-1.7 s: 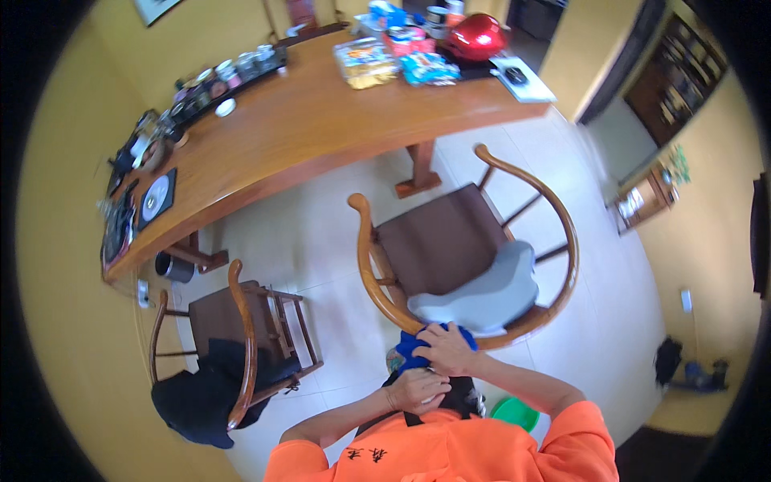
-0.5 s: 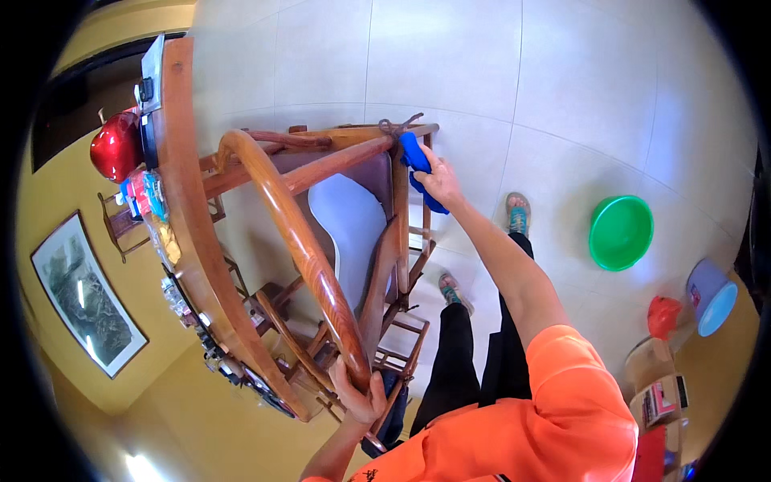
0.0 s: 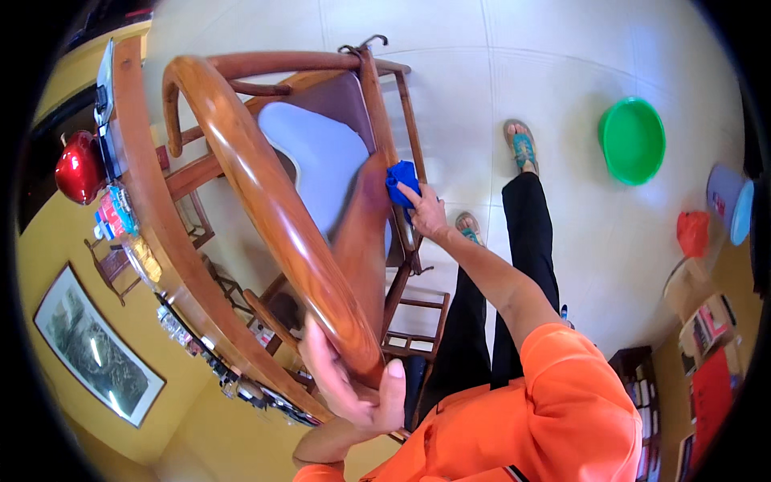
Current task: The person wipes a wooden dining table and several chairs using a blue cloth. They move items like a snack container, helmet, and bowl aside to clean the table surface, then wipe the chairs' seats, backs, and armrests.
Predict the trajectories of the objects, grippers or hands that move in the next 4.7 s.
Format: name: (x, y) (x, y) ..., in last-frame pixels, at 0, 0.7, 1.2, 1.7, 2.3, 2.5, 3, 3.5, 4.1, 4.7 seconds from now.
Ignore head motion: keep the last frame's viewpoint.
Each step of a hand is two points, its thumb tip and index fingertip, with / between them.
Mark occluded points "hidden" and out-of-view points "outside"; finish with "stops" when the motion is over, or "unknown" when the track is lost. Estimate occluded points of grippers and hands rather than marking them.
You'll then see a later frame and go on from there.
blue cloth: (402, 183) (434, 198) (399, 184) (412, 132) (425, 213) (421, 230) (440, 134) (421, 32) (337, 80) (262, 106)
left hand: (388, 369)/(303, 315) (379, 380)/(266, 326) (306, 337)/(229, 323) (304, 337)/(241, 332) (311, 351)/(251, 348) (316, 365)/(254, 358) (398, 369)/(313, 341) (440, 354)/(370, 318) (289, 96)/(250, 137) (322, 76)/(270, 128)
right hand: (413, 210)/(397, 184) (433, 207)/(432, 185) (402, 207)/(401, 188) (419, 147)/(410, 138) (425, 233)/(418, 217) (421, 244)/(414, 225) (451, 143)/(435, 121) (429, 35)/(406, 28) (361, 78)/(333, 87) (271, 104)/(260, 107)

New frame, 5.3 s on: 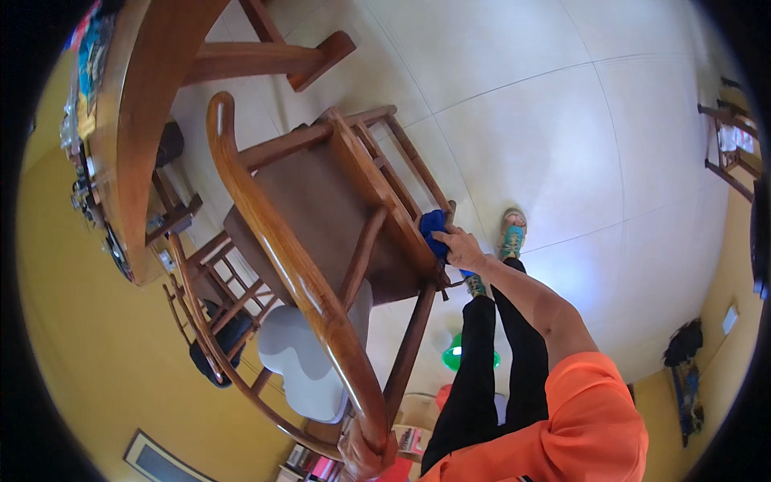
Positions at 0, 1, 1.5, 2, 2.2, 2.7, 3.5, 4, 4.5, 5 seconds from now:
blue cloth: (435, 231) (436, 231) (360, 108) (398, 127) (428, 174) (457, 243) (598, 230) (649, 122) (688, 51) hidden
left hand: (386, 436)/(352, 420) (375, 458)/(368, 456) (376, 414)/(369, 415) (371, 405)/(358, 402) (375, 406)/(359, 401) (384, 415)/(362, 403) (416, 399)/(388, 369) (408, 391)/(372, 366) (601, 71)/(571, 34) unknown
right hand: (451, 249)/(433, 236) (451, 256)/(430, 246) (375, 121)/(355, 99) (409, 150)/(392, 134) (437, 198)/(421, 185) (460, 243)/(446, 234) (605, 238)/(590, 196) (664, 125)/(617, 77) (700, 49)/(665, 18) unknown

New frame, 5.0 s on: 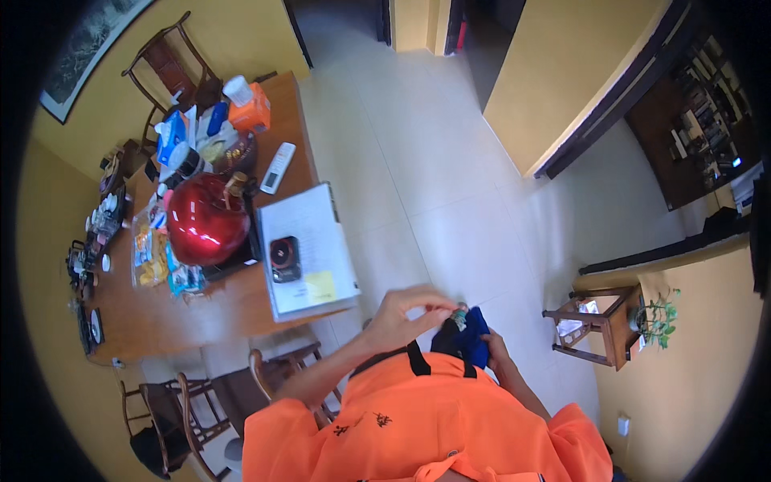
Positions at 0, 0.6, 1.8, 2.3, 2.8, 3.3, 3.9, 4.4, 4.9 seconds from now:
blue cloth: (473, 336) (533, 281) (465, 79) (391, 48) (320, 43) (269, 47) (185, 81) (170, 96) (156, 48)
left hand: (444, 320)/(451, 315) (738, 235)/(745, 205) (416, 9)/(415, 6) (342, 15)/(342, 14) (287, 20)/(289, 22) (248, 44)/(248, 46) (189, 72)/(193, 85) (170, 91)/(174, 97) (164, 45)/(154, 50)
right hand: (479, 337)/(474, 326) (540, 284)/(532, 273) (468, 75)/(460, 74) (390, 44)/(382, 47) (320, 40)/(315, 44) (268, 44)/(263, 50) (192, 71)/(181, 77) (171, 42)/(164, 45) (188, 15)/(191, 13)

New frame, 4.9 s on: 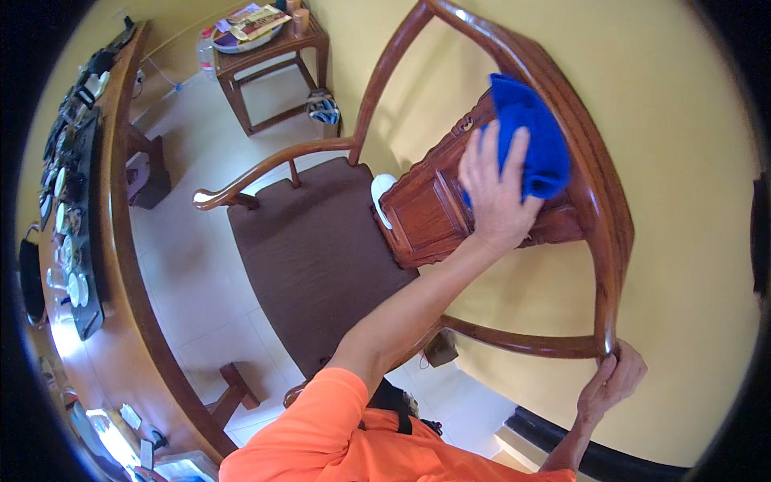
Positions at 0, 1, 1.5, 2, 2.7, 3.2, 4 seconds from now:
blue cloth: (528, 139) (381, 193) (523, 98) (460, 268) (602, 158) outside (336, 140)
left hand: (535, 180)/(515, 130) (393, 210)/(386, 203) (525, 147)/(520, 116) (450, 281)/(464, 277) (587, 210)/(599, 189) (434, 22)/outside (344, 154)/(337, 133)
right hand: (614, 353)/(619, 343) (621, 363)/(626, 352) (618, 359)/(622, 348) (619, 369)/(622, 356) (610, 349)/(616, 339) (609, 356)/(614, 347) (620, 359)/(622, 346)

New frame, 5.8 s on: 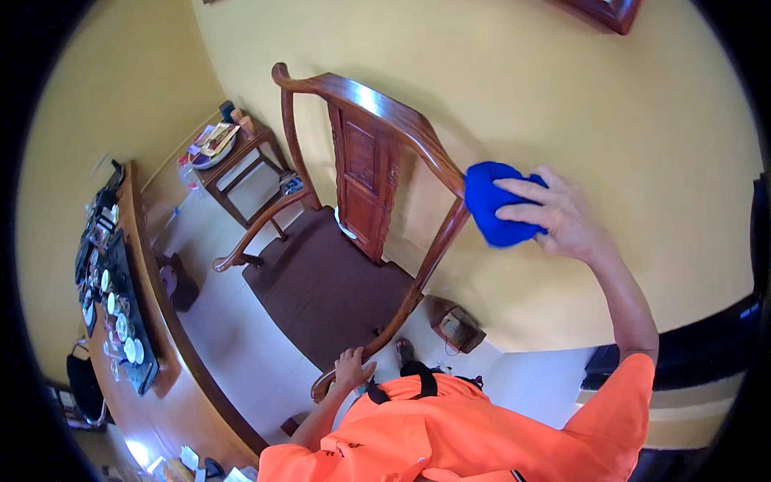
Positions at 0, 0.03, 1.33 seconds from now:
blue cloth: (502, 204) (495, 204) (447, 254)
right hand: (537, 228)/(509, 213) (532, 225)/(501, 215) (460, 260)/(458, 250)

